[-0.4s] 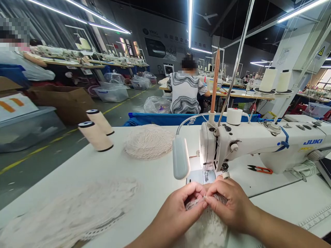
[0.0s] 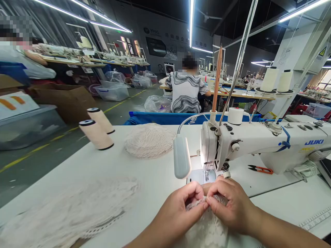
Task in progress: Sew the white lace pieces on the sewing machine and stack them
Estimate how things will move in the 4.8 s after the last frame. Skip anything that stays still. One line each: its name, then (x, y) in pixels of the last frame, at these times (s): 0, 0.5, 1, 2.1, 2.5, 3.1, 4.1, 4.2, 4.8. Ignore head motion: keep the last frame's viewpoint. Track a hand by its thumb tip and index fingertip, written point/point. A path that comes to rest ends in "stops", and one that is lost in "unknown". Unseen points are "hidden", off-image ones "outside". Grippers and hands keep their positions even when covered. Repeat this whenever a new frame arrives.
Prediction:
white lace piece: (208, 225) (210, 220) (211, 218) (213, 210) (210, 202) (206, 183) (204, 184) stops
left hand: (208, 202)/(197, 208) (203, 193)/(201, 198) (202, 195)/(207, 200) (201, 195)/(210, 189) (194, 215)/(202, 210) (201, 192)/(202, 199) (200, 189)/(199, 198) (199, 186)/(202, 194) unknown
right hand: (210, 197)/(211, 204) (211, 191)/(211, 194) (214, 191)/(209, 197) (217, 183)/(211, 184) (211, 223)/(212, 206) (215, 176)/(214, 185) (213, 178)/(212, 188) (213, 179)/(212, 188) (215, 176)/(216, 188)

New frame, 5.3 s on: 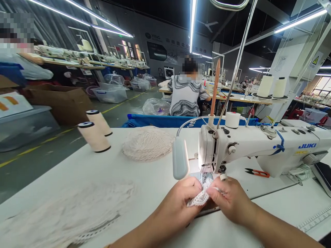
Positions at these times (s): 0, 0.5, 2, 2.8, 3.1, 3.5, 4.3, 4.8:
white lace piece: (202, 195) (205, 193) (203, 183) (202, 181) (200, 178) (199, 174) (208, 206) (208, 203)
left hand: (203, 199)/(198, 214) (192, 210)/(205, 215) (196, 200)/(204, 206) (191, 202)/(203, 201) (197, 195)/(204, 196) (196, 187)/(204, 189) (193, 200)/(198, 207) (196, 203)/(204, 206)
right hand: (208, 190)/(213, 201) (205, 208)/(218, 213) (215, 201)/(210, 204) (217, 197)/(211, 201) (218, 192)/(209, 195) (216, 188)/(206, 184) (221, 196)/(214, 203) (220, 198)/(216, 204)

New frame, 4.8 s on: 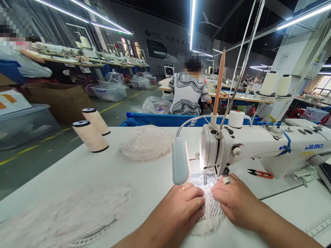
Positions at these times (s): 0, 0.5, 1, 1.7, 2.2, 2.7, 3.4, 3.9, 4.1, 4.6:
white lace piece: (210, 205) (206, 193) (204, 185) (199, 175) (198, 174) (185, 216) (202, 227) (204, 226) (205, 226) (206, 229)
left hand: (198, 205)/(206, 208) (202, 208)/(208, 215) (192, 207)/(201, 218) (196, 191)/(206, 192) (195, 193)/(199, 179) (178, 190)/(179, 186) (193, 201)/(194, 209) (189, 201)/(204, 197) (190, 200)/(204, 199) (191, 198)/(201, 205)
right hand: (222, 200)/(219, 206) (220, 202)/(214, 209) (218, 203)/(214, 209) (221, 192)/(209, 188) (219, 196)/(208, 197) (204, 226)/(197, 231) (207, 207)/(208, 200) (208, 203)/(211, 212) (208, 202)/(210, 211) (209, 204)/(203, 202)

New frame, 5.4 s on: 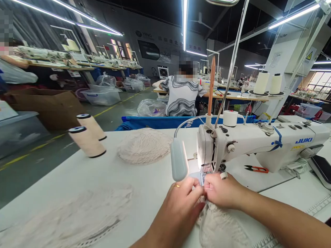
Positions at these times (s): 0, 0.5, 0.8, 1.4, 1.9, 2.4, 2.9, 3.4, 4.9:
white lace piece: (216, 225) (213, 219) (214, 215) (213, 208) (211, 185) (212, 186) (210, 182) (210, 183) (195, 178)
left hand: (197, 198)/(200, 203) (197, 195)/(201, 206) (199, 195)/(203, 199) (199, 192)/(205, 196) (196, 191)/(205, 194) (202, 194)/(206, 202) (198, 196)/(200, 204) (196, 198)/(204, 203) (198, 203)/(197, 212)
right hand: (208, 191)/(210, 193) (211, 197)/(205, 201) (215, 192)/(209, 195) (215, 188)/(208, 191) (214, 191)/(213, 197) (208, 206)/(215, 204) (208, 208)/(213, 204) (210, 201)/(213, 202) (213, 196)/(207, 196)

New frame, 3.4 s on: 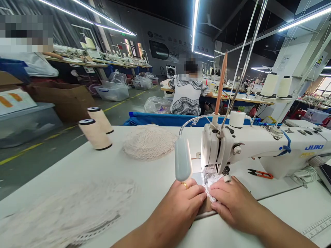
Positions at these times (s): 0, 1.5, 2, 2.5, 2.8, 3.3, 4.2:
white lace piece: (212, 185) (197, 179) (200, 187) (202, 187) (202, 186) (200, 183) (198, 170)
left hand: (197, 199)/(205, 205) (199, 205)/(197, 214) (193, 195)/(193, 209) (200, 197)/(207, 205) (200, 194)/(206, 202) (198, 202)/(204, 215) (199, 184)/(203, 190)
right hand: (211, 204)/(214, 205) (214, 199)/(208, 198) (212, 205)/(207, 209) (219, 203)/(213, 208) (218, 201)/(212, 205) (217, 203)/(209, 206) (216, 194)/(204, 193)

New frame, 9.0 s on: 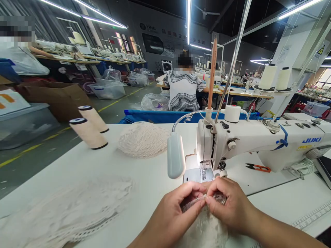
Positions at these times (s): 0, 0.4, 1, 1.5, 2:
white lace piece: (206, 225) (206, 223) (208, 215) (207, 209) (207, 208)
left hand: (204, 198)/(204, 200) (199, 190)/(195, 197) (197, 194)/(205, 195) (197, 192)/(205, 187) (195, 191)/(205, 183)
right hand: (208, 198)/(210, 202) (209, 192)/(210, 195) (212, 189)/(207, 196) (214, 185)/(209, 188) (214, 185)/(208, 186)

